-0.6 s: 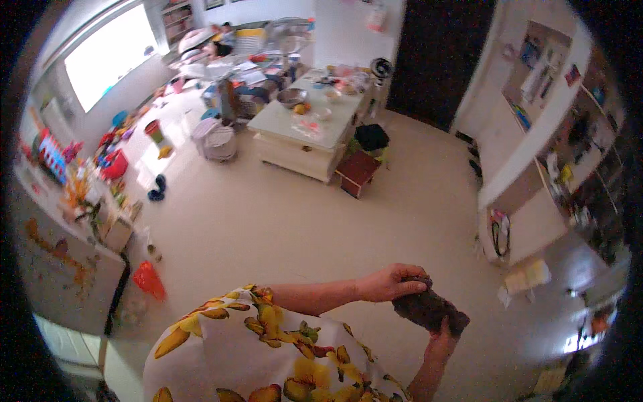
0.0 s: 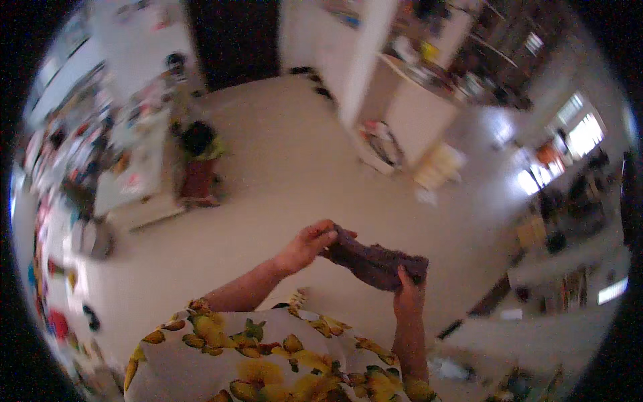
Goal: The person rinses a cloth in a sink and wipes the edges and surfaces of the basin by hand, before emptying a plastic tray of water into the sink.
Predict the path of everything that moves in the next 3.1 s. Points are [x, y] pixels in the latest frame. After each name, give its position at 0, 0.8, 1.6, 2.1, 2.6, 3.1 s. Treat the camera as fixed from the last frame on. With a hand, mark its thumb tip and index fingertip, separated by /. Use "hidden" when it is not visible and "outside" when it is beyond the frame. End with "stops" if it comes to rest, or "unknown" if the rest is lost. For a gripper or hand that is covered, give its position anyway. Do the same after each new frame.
dark purple-brown cloth: [378, 264] [493, 212] [533, 162] [538, 150] [567, 160] [545, 142]
left hand: [336, 233]/[342, 236] [484, 195]/[482, 198] [534, 159]/[533, 161] [538, 143]/[539, 149] [568, 157]/[569, 161] [544, 136]/[545, 139]
right hand: [398, 268]/[404, 257] [505, 228]/[502, 225] [493, 270]/[490, 271] [535, 203]/[533, 204] [532, 220]/[530, 223] [548, 184]/[547, 186]

